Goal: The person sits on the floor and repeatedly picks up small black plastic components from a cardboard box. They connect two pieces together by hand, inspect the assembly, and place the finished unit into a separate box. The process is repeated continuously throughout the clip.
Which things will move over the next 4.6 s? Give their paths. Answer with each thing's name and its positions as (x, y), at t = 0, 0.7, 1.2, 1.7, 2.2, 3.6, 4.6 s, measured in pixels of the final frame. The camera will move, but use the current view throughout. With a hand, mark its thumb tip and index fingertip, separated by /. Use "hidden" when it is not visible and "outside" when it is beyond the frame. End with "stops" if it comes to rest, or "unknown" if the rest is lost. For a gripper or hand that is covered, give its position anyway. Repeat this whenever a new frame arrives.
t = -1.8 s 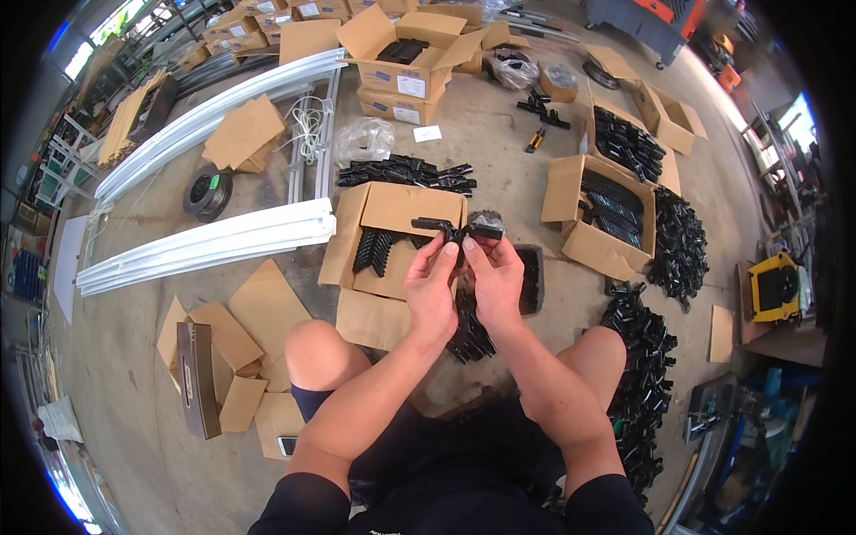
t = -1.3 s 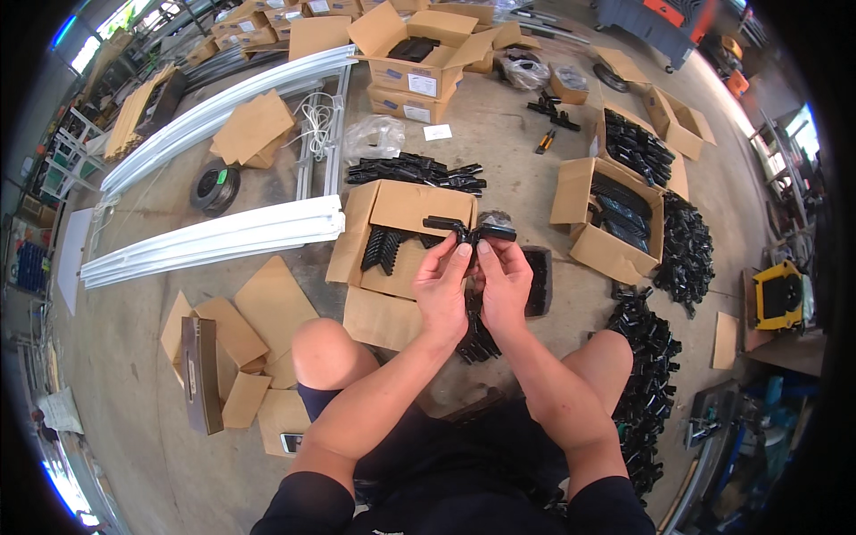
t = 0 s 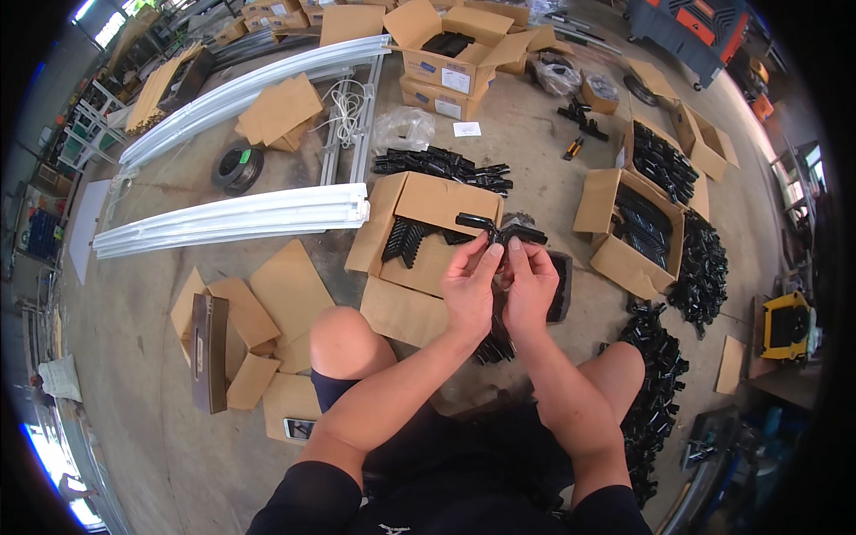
black T-shaped connector assembly: (499, 233) (492, 230) (476, 222) (471, 222) (456, 232) (494, 262) (486, 288)
left hand: (495, 250)/(488, 234) (483, 244)/(479, 229) (461, 235)/(462, 220) (454, 237)/(461, 215) (433, 229)/(445, 217) (493, 273)/(496, 258) (480, 304)/(496, 284)
right hand: (515, 244)/(511, 246) (507, 241)/(504, 246) (506, 253)/(507, 261) (486, 314)/(492, 303) (486, 313)/(491, 299) (502, 294)/(506, 248) (502, 320)/(506, 269)

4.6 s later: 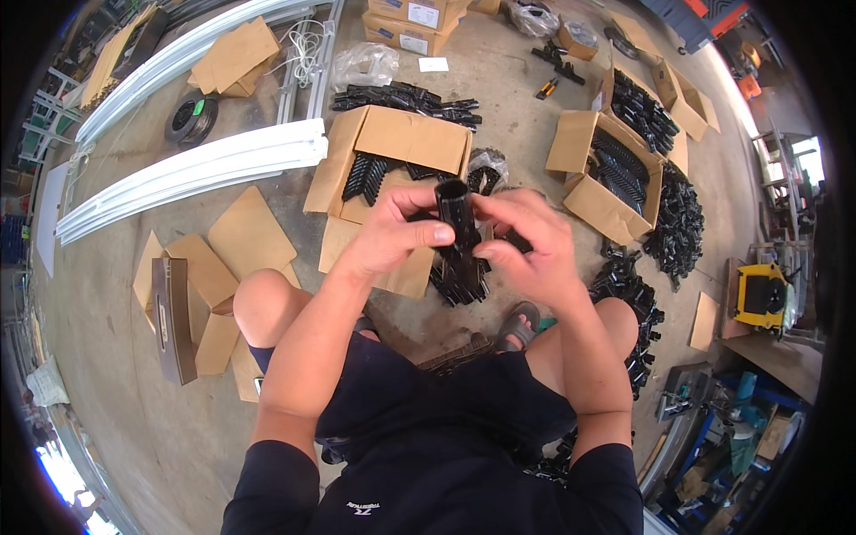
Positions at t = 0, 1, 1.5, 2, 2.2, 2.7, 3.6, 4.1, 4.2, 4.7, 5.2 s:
black T-shaped connector assembly: (457, 218) (514, 249) (507, 215) (502, 217) (501, 214) (508, 202) (486, 197) (492, 192) (493, 190) (489, 184) (493, 181)
left hand: (451, 236)/(469, 214) (488, 258)/(505, 223) (489, 235)/(490, 205) (483, 236)/(481, 207) (487, 234)/(488, 205) (500, 237)/(494, 216) (489, 229)/(483, 208) (489, 227)/(481, 209) (488, 228)/(478, 209) (233, 289)/(225, 282) (271, 377)/(266, 393)
right hand: (477, 254)/(480, 196) (511, 276)/(516, 236) (497, 218)/(501, 195) (494, 221)/(499, 196) (498, 219)/(503, 193) (531, 198)/(524, 177) (504, 190)/(498, 182) (516, 178)/(508, 163) (517, 177)/(507, 163) (533, 153)/(521, 143) (528, 154)/(522, 141)

